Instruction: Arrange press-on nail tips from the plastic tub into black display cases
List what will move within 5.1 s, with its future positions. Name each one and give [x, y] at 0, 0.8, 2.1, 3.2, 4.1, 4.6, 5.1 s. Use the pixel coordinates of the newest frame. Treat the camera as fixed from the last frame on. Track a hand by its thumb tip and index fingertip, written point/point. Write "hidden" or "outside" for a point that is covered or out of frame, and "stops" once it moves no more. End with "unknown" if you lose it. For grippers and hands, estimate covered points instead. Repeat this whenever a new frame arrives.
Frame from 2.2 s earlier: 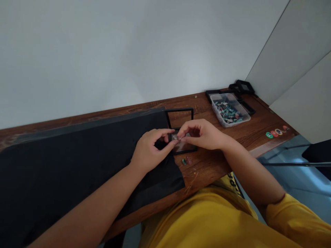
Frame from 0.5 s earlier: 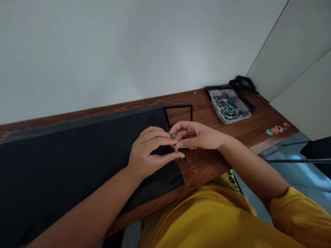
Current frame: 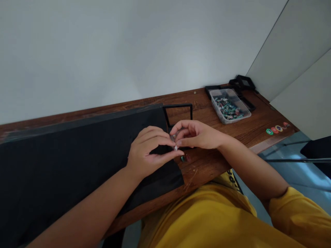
teal patterned nail tip: hidden [193, 143] hidden hidden hidden hidden [177, 144]
left hand: [185, 151]/[175, 145] [179, 147]/[171, 144] [179, 145]/[174, 145] [180, 142]/[179, 142] [173, 138]/[171, 143] [174, 140]/[170, 144] [180, 144]/[178, 139]
right hand: [175, 150]/[172, 136] [192, 139]/[196, 133] [190, 141]/[188, 143] [185, 132]/[183, 133] [181, 143]/[170, 138] [183, 143]/[173, 135] [174, 146]/[174, 134]

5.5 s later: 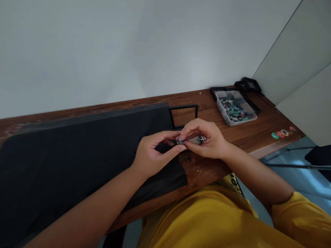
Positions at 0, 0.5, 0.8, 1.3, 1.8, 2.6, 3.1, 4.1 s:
teal patterned nail tip: [180, 141] [180, 138] [185, 142] [187, 143] [187, 142] [181, 142] stops
black and white nail tip: [201, 139] [201, 139] [201, 139] [201, 140] [199, 141] [192, 144] [190, 143] [187, 141]
left hand: [185, 143]/[184, 135] [181, 140]/[180, 134] [185, 143]/[184, 139] [188, 145]/[186, 141] [186, 144]/[186, 139] [183, 141]/[181, 129] [167, 127]/[173, 129] [171, 137]/[175, 136]
right hand: [182, 143]/[182, 137] [185, 143]/[182, 128] [201, 117]/[199, 120] [204, 143]/[206, 141] [204, 139]/[198, 141] [198, 140]/[191, 146] [194, 136]/[189, 143] [189, 144]/[187, 140]

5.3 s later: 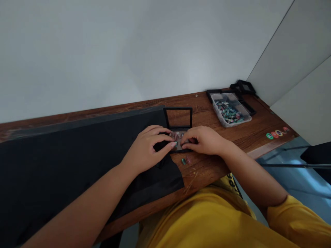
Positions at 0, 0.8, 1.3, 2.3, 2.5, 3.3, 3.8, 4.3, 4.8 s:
left hand: [174, 142]/[174, 141] [172, 140]/[173, 137] [167, 135]/[170, 133] [170, 143]/[171, 135] [169, 146]/[172, 136] [170, 147]/[170, 135] [171, 146]/[170, 129] [170, 142]/[167, 127] [171, 144]/[166, 132]
right hand: [183, 146]/[180, 146] [184, 146]/[181, 146] [183, 146]/[183, 141] [179, 146]/[180, 141] [181, 140]/[183, 138] [199, 144]/[197, 140] [194, 140]/[193, 136] [185, 148]/[183, 143] [186, 148]/[184, 141]

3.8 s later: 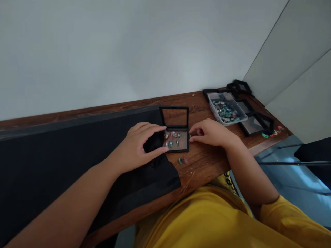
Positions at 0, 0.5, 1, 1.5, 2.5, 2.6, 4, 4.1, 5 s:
left hand: [168, 146]/[166, 129] [167, 142]/[163, 127] [168, 144]/[162, 131] [169, 146]/[160, 126] stops
right hand: [191, 139]/[190, 136] [182, 147]/[180, 142] [183, 148]/[181, 141] [200, 142]/[198, 136] [187, 138]/[188, 139] [186, 139]/[188, 140] [191, 136]/[187, 138] [192, 137]/[188, 139] [189, 146]/[186, 147]

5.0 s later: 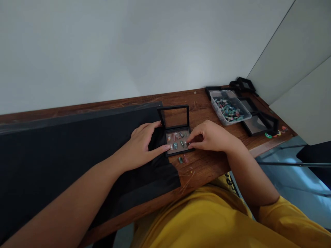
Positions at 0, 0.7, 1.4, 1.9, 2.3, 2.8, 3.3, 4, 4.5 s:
black hinged display case: [176, 130] [178, 131] [179, 132] [177, 132] [178, 134] [181, 140] [180, 140] stops
left hand: [169, 145]/[162, 123] [170, 145]/[164, 121] [167, 139]/[157, 108] [168, 131]/[167, 122] [166, 130]/[165, 129] [169, 134]/[173, 127] [172, 157]/[173, 127] [174, 155]/[171, 122] [175, 156]/[169, 120]
right hand: [190, 145]/[186, 145] [188, 148]/[187, 140] [195, 115]/[194, 113] [192, 125]/[192, 124] [190, 124]/[191, 105] [185, 131]/[191, 132] [188, 150]/[197, 149] [191, 152]/[196, 150] [188, 150]/[194, 149]

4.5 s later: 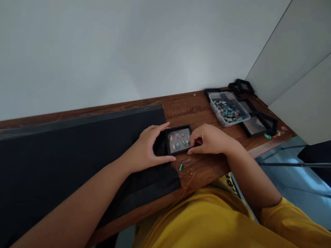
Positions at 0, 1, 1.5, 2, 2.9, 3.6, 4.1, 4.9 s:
black hinged display case: [179, 140] hidden hidden hidden hidden outside stops
black hinged display case: [254, 125] [254, 125] [254, 125] [250, 127] [239, 129] [170, 123] [164, 118] [158, 132]
right hand: [188, 152]/[194, 150] [184, 136]/[191, 139] [188, 131]/[197, 136] [245, 134]/[261, 111] [239, 144]/[253, 108] [171, 137]/[171, 107] [165, 130]/[166, 108] [166, 155]/[158, 113]

